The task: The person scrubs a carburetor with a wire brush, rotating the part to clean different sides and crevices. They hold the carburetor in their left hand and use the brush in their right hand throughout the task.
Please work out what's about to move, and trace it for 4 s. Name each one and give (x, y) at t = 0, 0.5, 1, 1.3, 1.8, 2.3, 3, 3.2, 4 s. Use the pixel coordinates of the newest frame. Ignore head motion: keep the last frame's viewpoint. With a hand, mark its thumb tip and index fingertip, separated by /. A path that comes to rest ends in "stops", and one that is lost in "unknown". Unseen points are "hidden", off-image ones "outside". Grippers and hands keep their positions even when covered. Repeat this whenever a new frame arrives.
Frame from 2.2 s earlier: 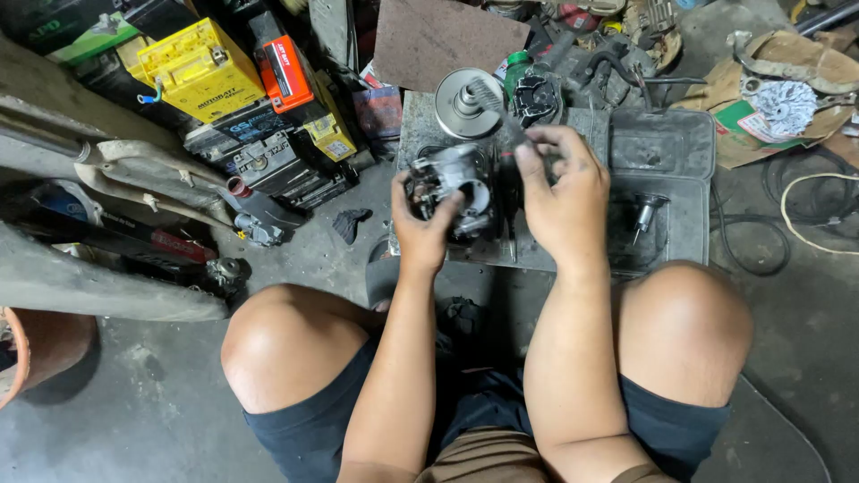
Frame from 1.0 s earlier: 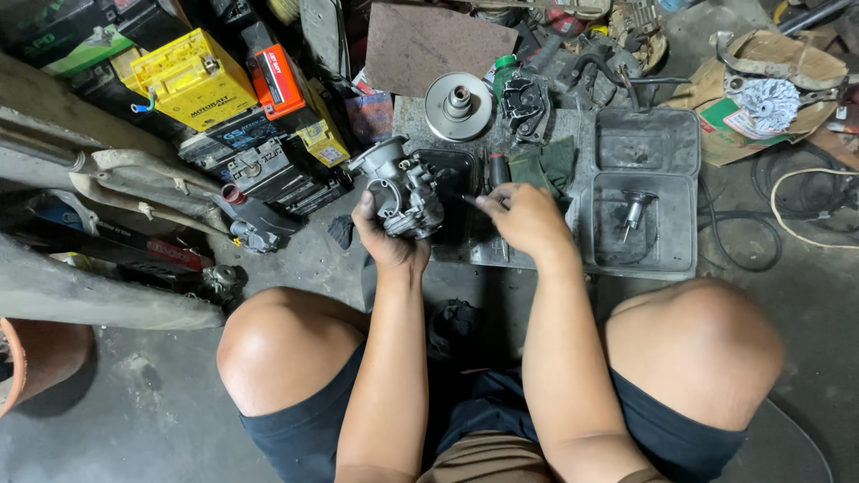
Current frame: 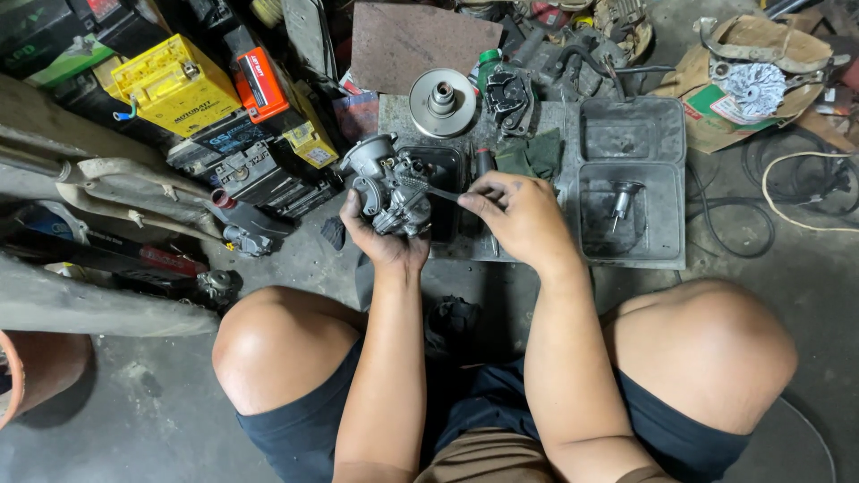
silver metal carburetor: (388, 188) (396, 192) (402, 196) (401, 197) (407, 197) (409, 198) (429, 201) stops
small dark wire brush: (436, 192) (438, 193) (442, 193) (439, 195) (448, 205) (454, 197) (473, 205) (470, 210) (479, 204)
left hand: (343, 190)/(370, 174) (355, 194)/(379, 180) (362, 197)/(387, 188) (362, 197)/(387, 190) (368, 194)/(394, 181) (369, 190)/(398, 175) (394, 185)/(423, 177) (398, 182)/(429, 177) (397, 180)/(431, 176)
right hand: (464, 201)/(466, 199) (468, 205)/(472, 203) (473, 202)/(472, 208) (471, 205)/(471, 210) (470, 210)/(472, 219) (481, 206)/(487, 196) (499, 204)/(505, 202) (494, 211)/(500, 206) (506, 199)/(513, 195)

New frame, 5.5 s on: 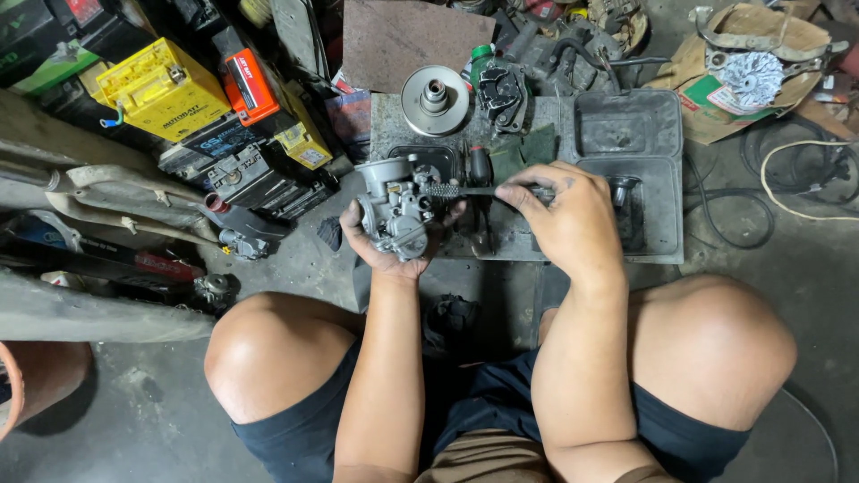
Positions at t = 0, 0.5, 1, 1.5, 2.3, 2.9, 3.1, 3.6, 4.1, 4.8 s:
silver metal carburetor: (396, 207) (381, 208) (382, 211) (387, 210) (383, 202) (396, 207) (399, 208) (411, 209) (413, 206) (404, 200)
small dark wire brush: (468, 190) (459, 197) (459, 193) (454, 198) (459, 198) (448, 196) (457, 187) (453, 195) (466, 194) (464, 193)
left hand: (344, 203)/(399, 165) (343, 200)/(396, 163) (342, 202)/(392, 166) (342, 201)/(390, 166) (340, 197)/(384, 160) (350, 198)/(384, 173) (348, 200)/(396, 165) (357, 193)/(414, 165) (360, 181)/(407, 164) (370, 199)/(385, 168)
right hand: (502, 188)/(508, 187) (487, 193)/(491, 191) (486, 189)/(490, 189) (478, 193)/(482, 192) (485, 194)/(490, 191) (478, 192)/(483, 189) (489, 184)/(493, 183) (479, 191)/(483, 187) (490, 189)/(500, 186) (493, 190)/(499, 188)

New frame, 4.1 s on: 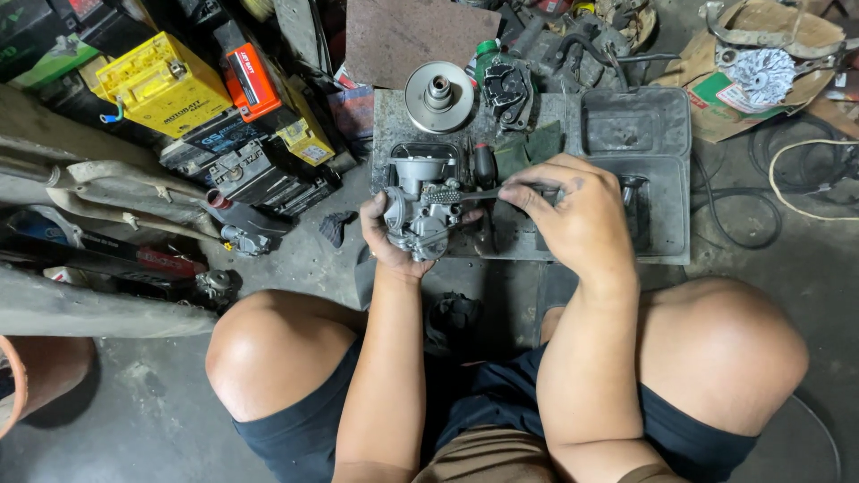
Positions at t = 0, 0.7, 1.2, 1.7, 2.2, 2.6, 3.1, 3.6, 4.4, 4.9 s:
silver metal carburetor: (420, 207) (410, 199) (436, 202) (438, 203) (446, 197) (442, 192) stops
small dark wire brush: (474, 195) (472, 193) (473, 177) (468, 183) (479, 176) (480, 178) (476, 189) (473, 181) (471, 187) (483, 189)
left hand: (367, 181)/(414, 164) (375, 198)/(391, 167) (411, 200)/(420, 163) (424, 199)/(414, 167) (460, 193)/(426, 162) (470, 194)/(420, 163) (467, 198)/(416, 166) (468, 200)/(417, 168) (461, 200)/(411, 165) (457, 200)/(406, 166)

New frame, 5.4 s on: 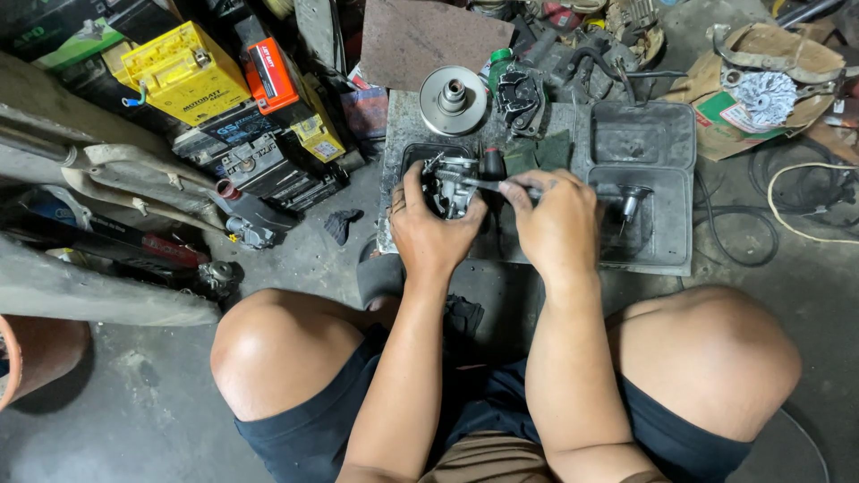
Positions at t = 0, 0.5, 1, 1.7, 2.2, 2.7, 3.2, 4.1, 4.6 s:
silver metal carburetor: (451, 186) (453, 185) (441, 185) (418, 193) (419, 190) (402, 178) (405, 180) (405, 157) (409, 167)
small dark wire brush: (481, 184) (474, 195) (490, 186) (469, 196) (480, 193) (491, 198) (491, 195) (492, 189) (470, 203)
left hand: (471, 198)/(421, 162) (475, 201)/(426, 162) (469, 197)/(414, 160) (378, 186)/(411, 161) (384, 187)/(408, 174) (368, 181)/(388, 163) (362, 185)/(406, 142) (359, 159)/(383, 146) (367, 165)/(390, 148)
right hand: (507, 188)/(510, 188) (508, 201)/(505, 202) (522, 190)/(520, 189) (509, 200)/(504, 197) (517, 198)/(516, 197) (518, 206)/(515, 207) (491, 219)/(482, 215) (517, 209)/(508, 213) (488, 219)/(483, 217)

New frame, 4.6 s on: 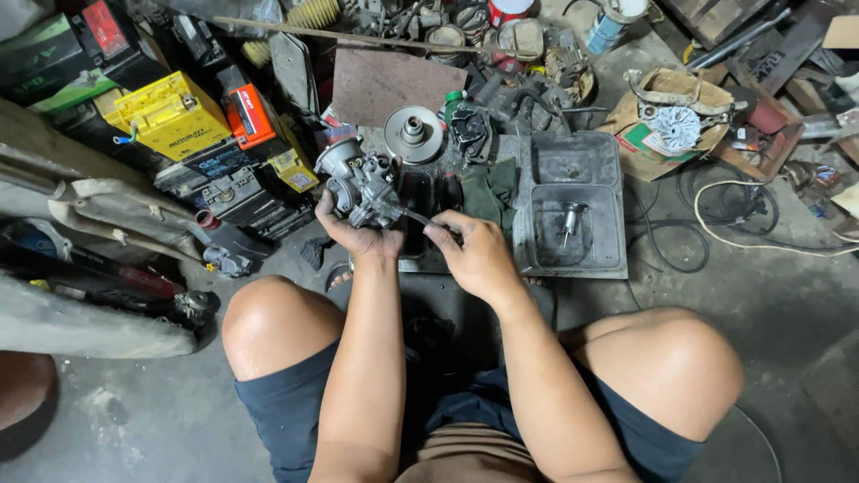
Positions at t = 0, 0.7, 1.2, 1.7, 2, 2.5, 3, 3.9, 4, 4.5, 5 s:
silver metal carburetor: (360, 185) (366, 185) (369, 191) (368, 199) (357, 201) (353, 203) (353, 199) (351, 198) (351, 199) (358, 197) (358, 186)
small dark wire brush: (416, 216) (423, 212) (422, 205) (426, 214) (446, 196) (420, 199) (416, 205) (412, 214) stops
left hand: (323, 183)/(343, 169) (330, 186)/(350, 171) (330, 186)/(353, 172) (330, 197)/(352, 180) (319, 205)/(357, 168) (318, 204)/(363, 170) (317, 202)/(366, 165) (315, 206)/(367, 165) (318, 209)/(368, 166) (319, 206)/(372, 167) (322, 179)/(350, 173)
right hand: (432, 229)/(429, 229) (435, 227)/(433, 228) (436, 224)/(437, 225) (442, 225)/(443, 223) (463, 212)/(466, 213) (437, 212)/(438, 212) (431, 219)/(429, 215) stops

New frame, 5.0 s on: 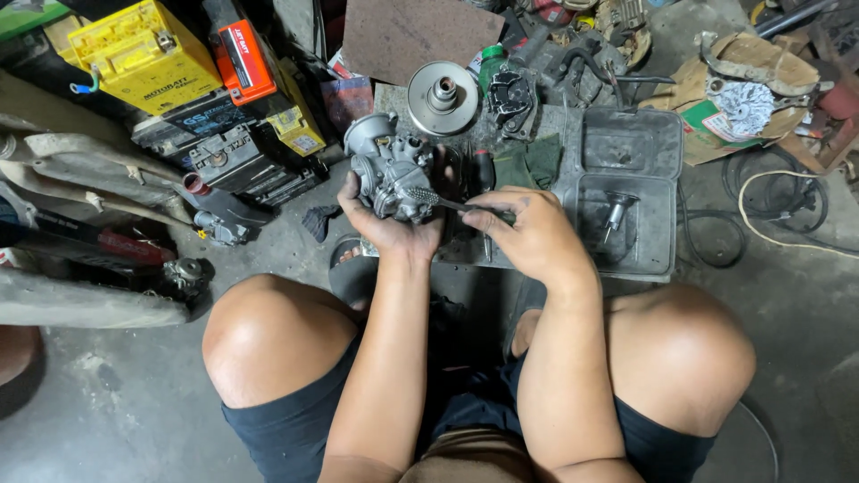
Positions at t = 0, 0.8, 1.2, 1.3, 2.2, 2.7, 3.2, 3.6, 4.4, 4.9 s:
silver metal carburetor: (389, 169) (413, 168) (417, 168) (417, 168) (420, 164) (443, 177) (440, 177) (426, 172) (411, 168) (416, 168)
small dark wire brush: (447, 204) (457, 204) (460, 202) (463, 208) (474, 200) (482, 211) (482, 211) (484, 206) (470, 220) (455, 216)
left hand: (346, 158)/(381, 152) (381, 147)/(400, 150) (396, 146)/(395, 155) (398, 148)/(393, 157) (411, 155)/(390, 151) (450, 167)/(423, 149) (444, 166)/(420, 151) (425, 163)/(404, 148) (378, 149)/(397, 152) (387, 150)/(397, 154)
right hand: (465, 215)/(464, 209) (474, 213)/(474, 207) (479, 215)/(481, 209) (482, 219)/(482, 214) (501, 212)/(496, 208) (508, 216)/(503, 202) (510, 215)/(503, 206) (514, 214)/(504, 204) (499, 220)/(493, 214) (479, 218)/(474, 215)

